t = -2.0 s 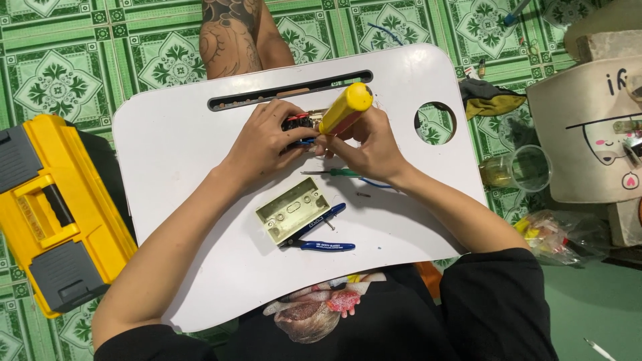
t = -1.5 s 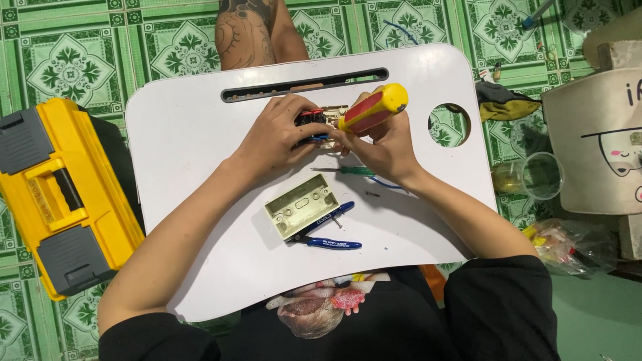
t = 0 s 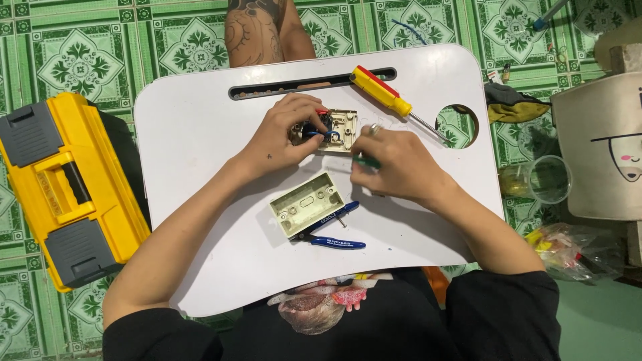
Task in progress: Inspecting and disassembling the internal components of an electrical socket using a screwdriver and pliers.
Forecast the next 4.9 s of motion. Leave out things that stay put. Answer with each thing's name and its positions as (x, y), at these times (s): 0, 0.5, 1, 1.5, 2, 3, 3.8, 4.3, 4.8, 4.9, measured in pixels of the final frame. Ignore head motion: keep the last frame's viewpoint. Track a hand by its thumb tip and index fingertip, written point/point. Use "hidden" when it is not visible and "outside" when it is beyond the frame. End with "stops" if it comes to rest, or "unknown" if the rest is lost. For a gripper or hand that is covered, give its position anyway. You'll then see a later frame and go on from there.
right hand: (350, 164)/(356, 156) (357, 158)/(362, 150) (352, 160)/(359, 148) (350, 158)/(360, 149) (348, 149)/(348, 147) (347, 147)/(348, 144) stops

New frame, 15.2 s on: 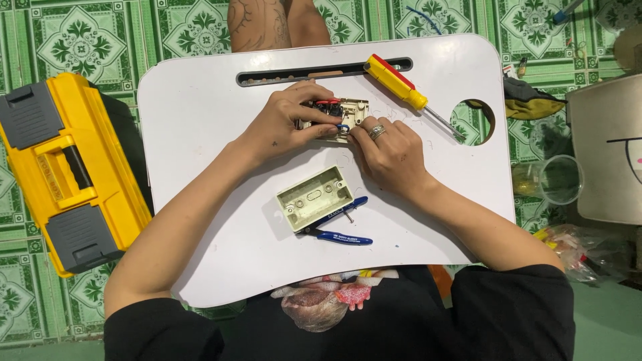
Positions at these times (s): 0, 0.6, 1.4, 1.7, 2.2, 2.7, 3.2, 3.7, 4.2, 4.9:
left hand: (336, 129)/(338, 120) (339, 127)/(342, 119) (337, 127)/(341, 119) (338, 127)/(341, 118) (339, 127)/(341, 119) (337, 126)/(340, 119) (336, 128)/(338, 121) (335, 128)/(335, 119) (333, 116)/(332, 99) (334, 119)/(325, 119)
right hand: (354, 131)/(356, 134) (352, 130)/(356, 133) (352, 129)/(357, 133) (355, 131)/(359, 135) (348, 133)/(355, 134) (350, 130)/(357, 133) (347, 136)/(354, 137) (346, 134)/(354, 138) (345, 150)/(356, 116) (343, 151)/(352, 109)

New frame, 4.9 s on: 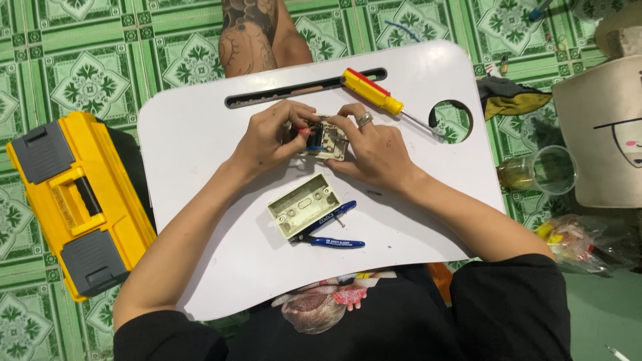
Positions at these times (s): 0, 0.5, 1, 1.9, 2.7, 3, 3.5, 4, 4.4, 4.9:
left hand: (311, 129)/(303, 130) (317, 127)/(313, 123) (315, 126)/(306, 128) (309, 125)/(302, 128) (310, 132)/(306, 130) (311, 136)/(308, 131) (309, 140)/(305, 135) (305, 139)/(314, 134) (310, 141)/(310, 137) (313, 145)/(313, 133)
right hand: (325, 158)/(329, 119) (328, 159)/(332, 118) (327, 156)/(331, 116) (323, 158)/(326, 120) (322, 158)/(324, 124) (327, 154)/(328, 120) (327, 154)/(327, 119) (329, 153)/(327, 122) (329, 153)/(324, 126) (337, 159)/(341, 127)

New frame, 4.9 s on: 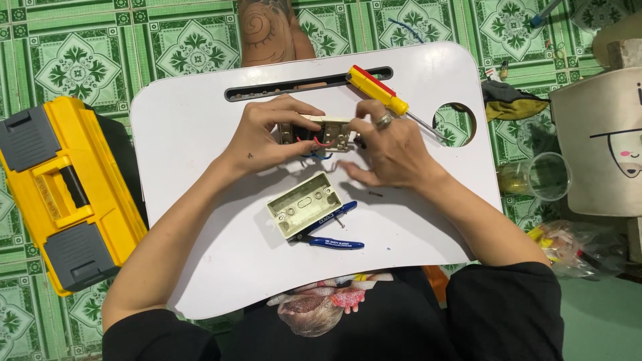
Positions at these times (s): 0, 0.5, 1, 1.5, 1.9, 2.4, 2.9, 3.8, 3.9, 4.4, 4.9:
right hand: (340, 159)/(347, 127) (354, 132)/(351, 133) (351, 129)/(350, 132) (347, 133)/(344, 132) (349, 130)/(344, 130) (346, 133)/(344, 130) (339, 137)/(339, 133) (340, 138)/(338, 132) (341, 141)/(337, 133) (341, 140)/(339, 132) (338, 138)/(333, 130)

